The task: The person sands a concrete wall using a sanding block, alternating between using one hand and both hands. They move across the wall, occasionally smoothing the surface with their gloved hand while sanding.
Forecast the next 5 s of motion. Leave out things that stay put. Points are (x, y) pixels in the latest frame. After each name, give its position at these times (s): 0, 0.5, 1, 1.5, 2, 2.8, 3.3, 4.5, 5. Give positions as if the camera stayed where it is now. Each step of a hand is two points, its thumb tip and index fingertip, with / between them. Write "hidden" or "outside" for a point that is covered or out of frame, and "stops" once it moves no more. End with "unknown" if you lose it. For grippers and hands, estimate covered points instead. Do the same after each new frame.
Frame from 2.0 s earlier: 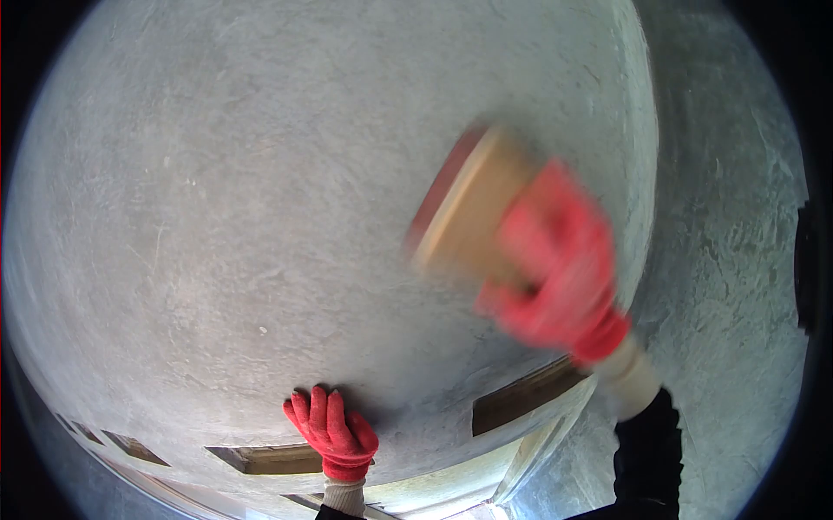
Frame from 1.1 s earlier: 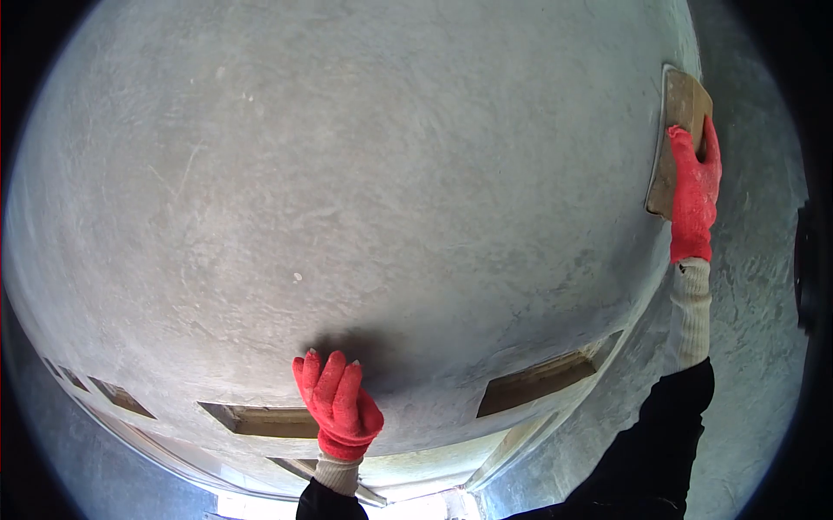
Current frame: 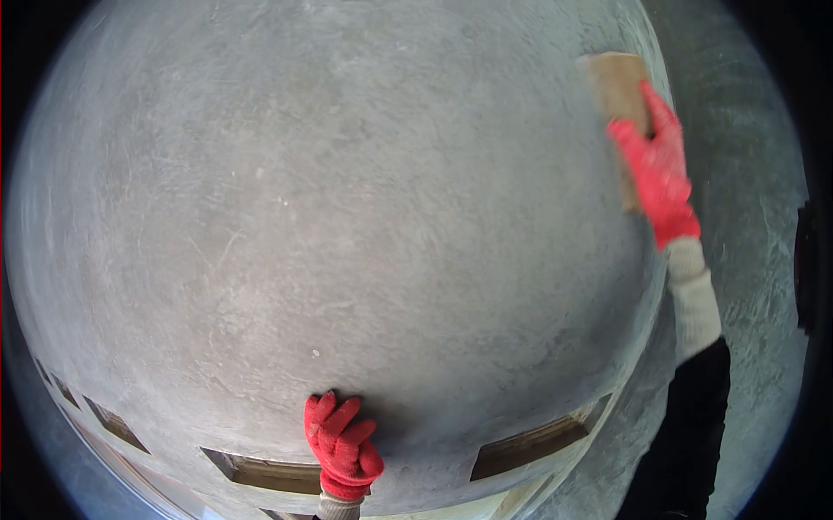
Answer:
wooden sanding block: (622, 123) (498, 249) (438, 310) (509, 167) (632, 113) (300, 207) (478, 51) (614, 234) (639, 68)
left hand: (360, 433)/(367, 424) (361, 436)/(366, 426) (354, 442)/(361, 433) (307, 441)/(315, 434) (303, 438)/(309, 430) (310, 431)/(313, 420) (312, 432)/(317, 420) (317, 442)/(317, 425) (323, 443)/(313, 419)
right hand: (609, 138)/(634, 93) (534, 299)/(516, 241) (486, 295)/(463, 221) (512, 237)/(543, 169) (608, 106)/(640, 87) (344, 226)/(310, 148) (512, 114)/(511, 40) (598, 274)/(647, 220) (630, 48)/(652, 31)

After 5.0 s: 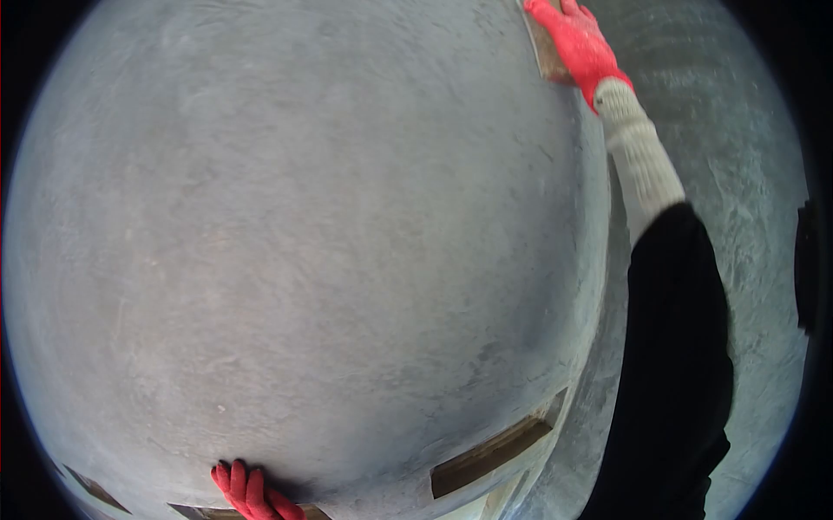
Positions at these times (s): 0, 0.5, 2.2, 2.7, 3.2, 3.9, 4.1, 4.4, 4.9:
wooden sanding block: (552, 39) (581, 182) outside outside outside outside (137, 19) outside (557, 46)
left hand: (266, 490)/(250, 467) (276, 491)/(255, 468) (275, 501)/(261, 475) stops
right hand: (538, 18)/outside (571, 199)/(608, 148) unknown

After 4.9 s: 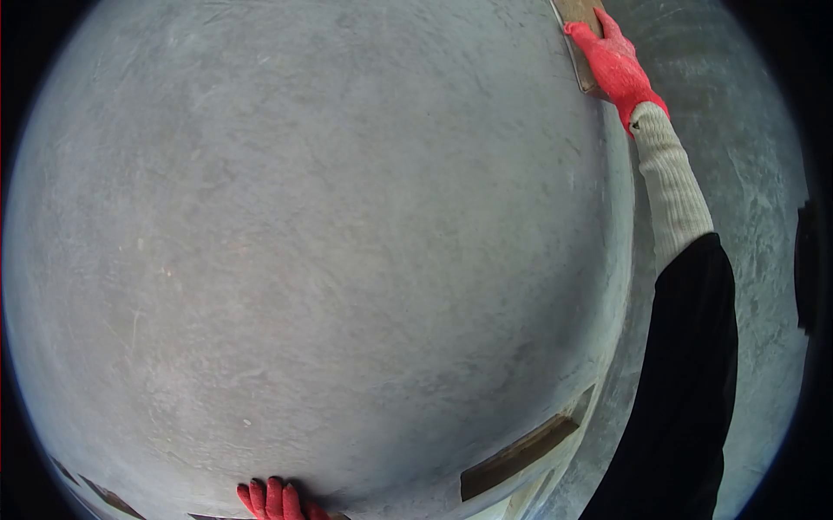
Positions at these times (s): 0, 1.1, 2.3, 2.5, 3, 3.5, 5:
wooden sanding block: (582, 36) (615, 218) (607, 345) (605, 322) (588, 367) outside outside
left hand: (315, 506)/(286, 480) (305, 499)/(277, 478) (308, 500)/(280, 479) (308, 499)/(282, 477) (312, 502)/(281, 479) (320, 506)/(286, 479) (279, 416)/(262, 366)
right hand: (572, 26)/(598, 10) (600, 241)/(638, 196) (580, 376)/(623, 344) (578, 358)/(622, 321) (565, 394)/(603, 363) outside outside

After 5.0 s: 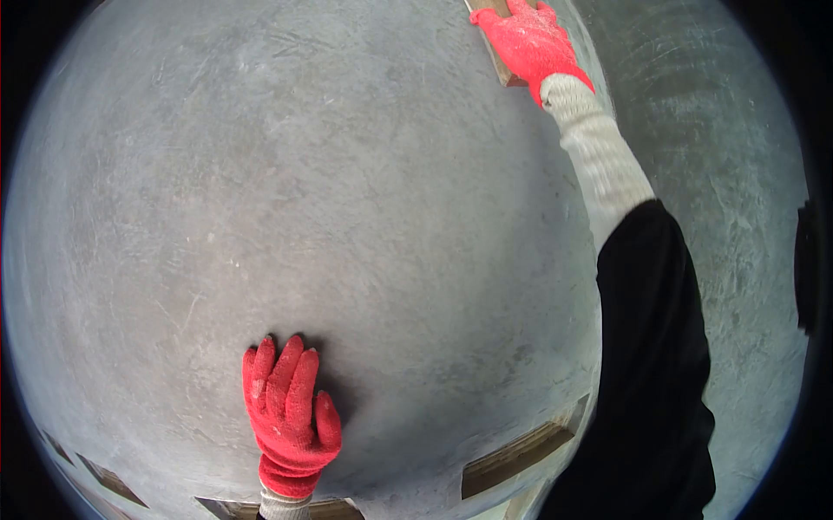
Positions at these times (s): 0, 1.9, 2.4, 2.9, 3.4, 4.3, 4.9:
wooden sanding block: (501, 32) (453, 449) (381, 67) (312, 36) (350, 466) outside hidden
left hand: (316, 393)/(309, 348) (204, 411)/(193, 370) (210, 416)/(203, 379) (216, 417)/(204, 382) (297, 485)/(283, 456) (257, 1)/outside outside
right hand: (482, 16)/outside (441, 458)/(473, 431) (370, 111)/(424, 35) (300, 82)/(338, 4) (358, 480)/(365, 451) (398, 478)/(411, 452) (410, 467)/(411, 449)

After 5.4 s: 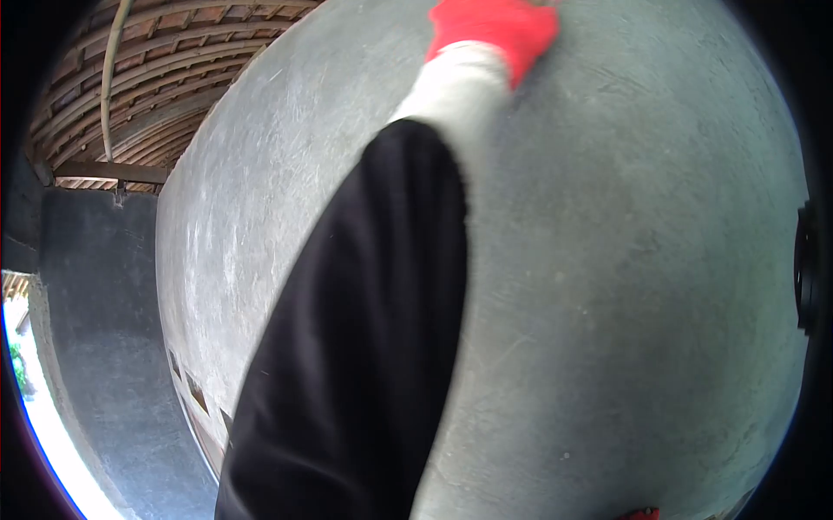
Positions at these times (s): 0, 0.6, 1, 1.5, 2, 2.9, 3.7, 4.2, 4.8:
wooden sanding block: hidden hidden (287, 104) (308, 112) (513, 380) (435, 414) (554, 399) outside outside
left hand: (517, 3)/outside (505, 10)/outside (325, 85)/(295, 77) (349, 77)/(318, 58) (507, 435)/(497, 364) (485, 466)/(438, 422) (355, 473)/(333, 445) (313, 442)/(299, 415) (316, 448)/(305, 419)
right hand: outside/(616, 519) outside outside outside outside outside (540, 423)/(579, 377) outside outside/(692, 505)

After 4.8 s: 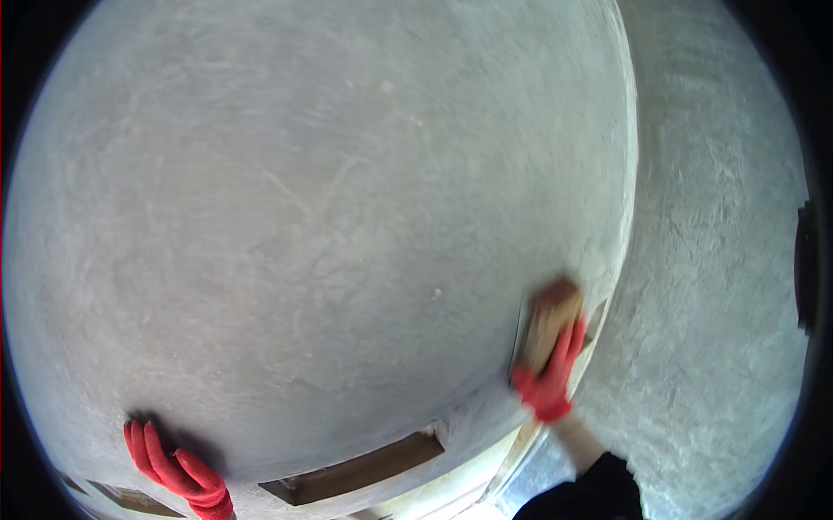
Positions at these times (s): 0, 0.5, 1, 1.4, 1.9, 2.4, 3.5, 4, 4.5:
wooden sanding block: (548, 331) outside (430, 84) (459, 390) hidden hidden outside (199, 133) (331, 430)
left hand: (174, 448)/(139, 420) (180, 450)/(148, 421) (185, 456)/(155, 424) (175, 453)/(144, 422) (180, 450)/(138, 435) (167, 455)/(137, 448) (150, 476)/(123, 452) (150, 469)/(126, 445) (132, 472)/(111, 450)
right hand: (517, 350)/(574, 305) outside (400, 129)/(469, 22) (429, 410)/(488, 371) (272, 13)/outside (333, 381)/(350, 333) (249, 9)/outside (192, 200)/(229, 42) (315, 449)/(356, 406)

